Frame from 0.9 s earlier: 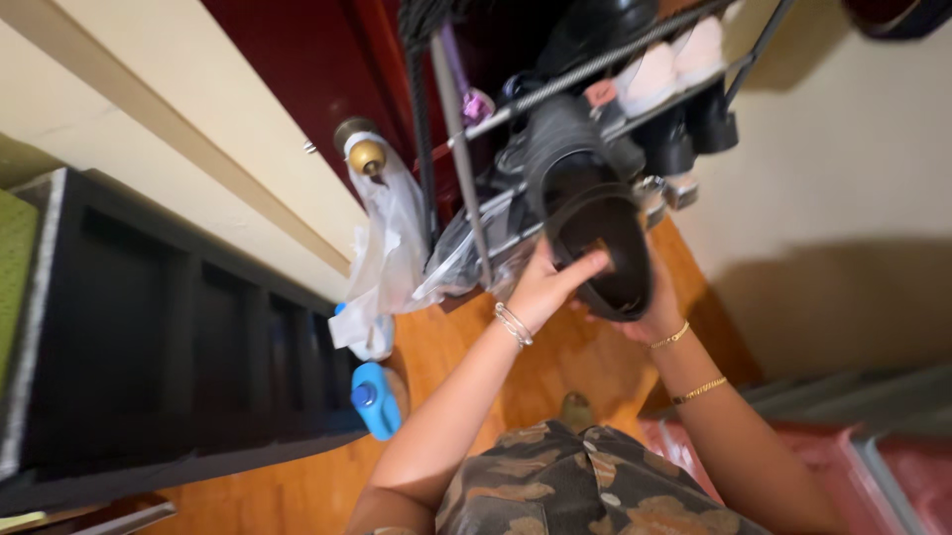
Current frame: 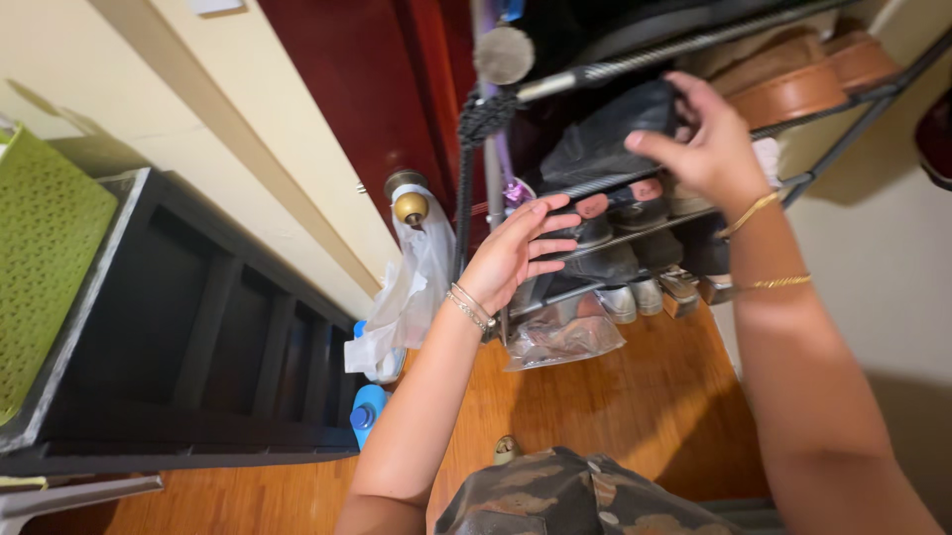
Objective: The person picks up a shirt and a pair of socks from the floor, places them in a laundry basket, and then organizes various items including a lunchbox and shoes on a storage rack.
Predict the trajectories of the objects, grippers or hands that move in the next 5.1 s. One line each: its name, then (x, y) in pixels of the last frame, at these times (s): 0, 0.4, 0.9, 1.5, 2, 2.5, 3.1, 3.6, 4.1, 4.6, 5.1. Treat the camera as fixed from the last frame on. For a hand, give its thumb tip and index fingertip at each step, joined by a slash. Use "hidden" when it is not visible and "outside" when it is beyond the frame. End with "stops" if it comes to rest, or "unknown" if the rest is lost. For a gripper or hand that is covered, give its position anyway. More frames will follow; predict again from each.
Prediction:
black leather strap shoe: (613, 137) (590, 139) (595, 141) (595, 141) (595, 141) (595, 141) (610, 142) (604, 137) (605, 133) (606, 164) (606, 164)
black leather strap shoe: (661, 122) (661, 122) (670, 109) (726, 168) (793, 233) (775, 222) (708, 136) (656, 119) (663, 122) (658, 137) (658, 137)
left hand: (539, 205)/(566, 200) (531, 209)/(558, 207) (548, 208)/(574, 206) (661, 239)/(667, 219) (771, 276)/(766, 194) (757, 292)/(776, 255) (625, 179)/(590, 115) (636, 158)/(581, 109) (629, 148)/(576, 100) (533, 259)/(551, 250) (412, 389)/(420, 373)
right hand: (634, 141)/(661, 75) (606, 153)/(620, 81) (656, 136)/(691, 79) (734, 245)/(780, 238) (768, 335)/(809, 364) (762, 331)/(824, 352) (702, 160)/(756, 112) (663, 124)/(664, 77) (657, 159)/(687, 89) (626, 240)/(633, 222) (455, 314)/(457, 294)

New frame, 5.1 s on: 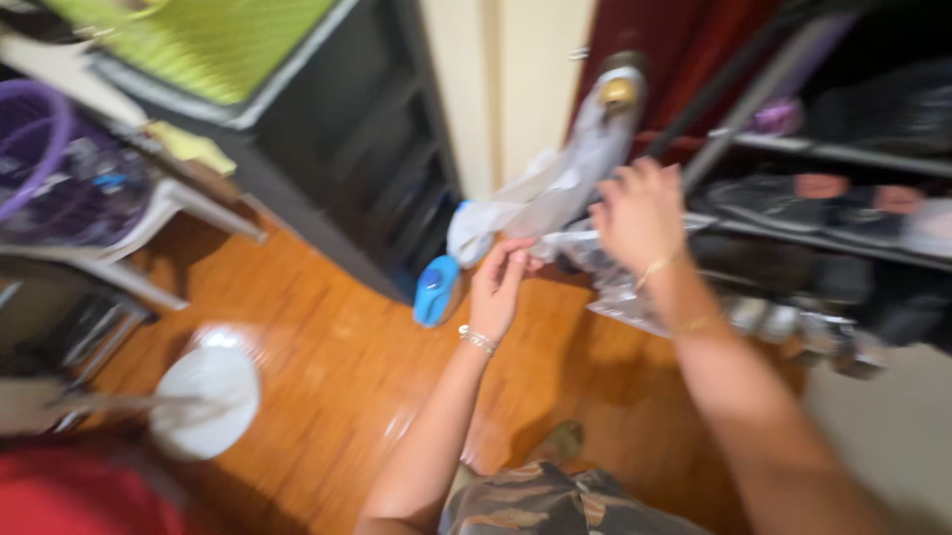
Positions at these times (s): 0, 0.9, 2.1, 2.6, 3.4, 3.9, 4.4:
dark red wooden door: (677, 59) (677, 149) (614, 215) (614, 215) hidden hidden hidden
left hand: (524, 254)/(536, 245) (515, 300)/(529, 293) (390, 337)/(398, 322) (244, 220)/(237, 188) outside outside outside
right hand: (598, 211)/(609, 195) (645, 264)/(674, 252) (451, 248)/(463, 207) (254, 92)/(232, 32) outside outside unknown

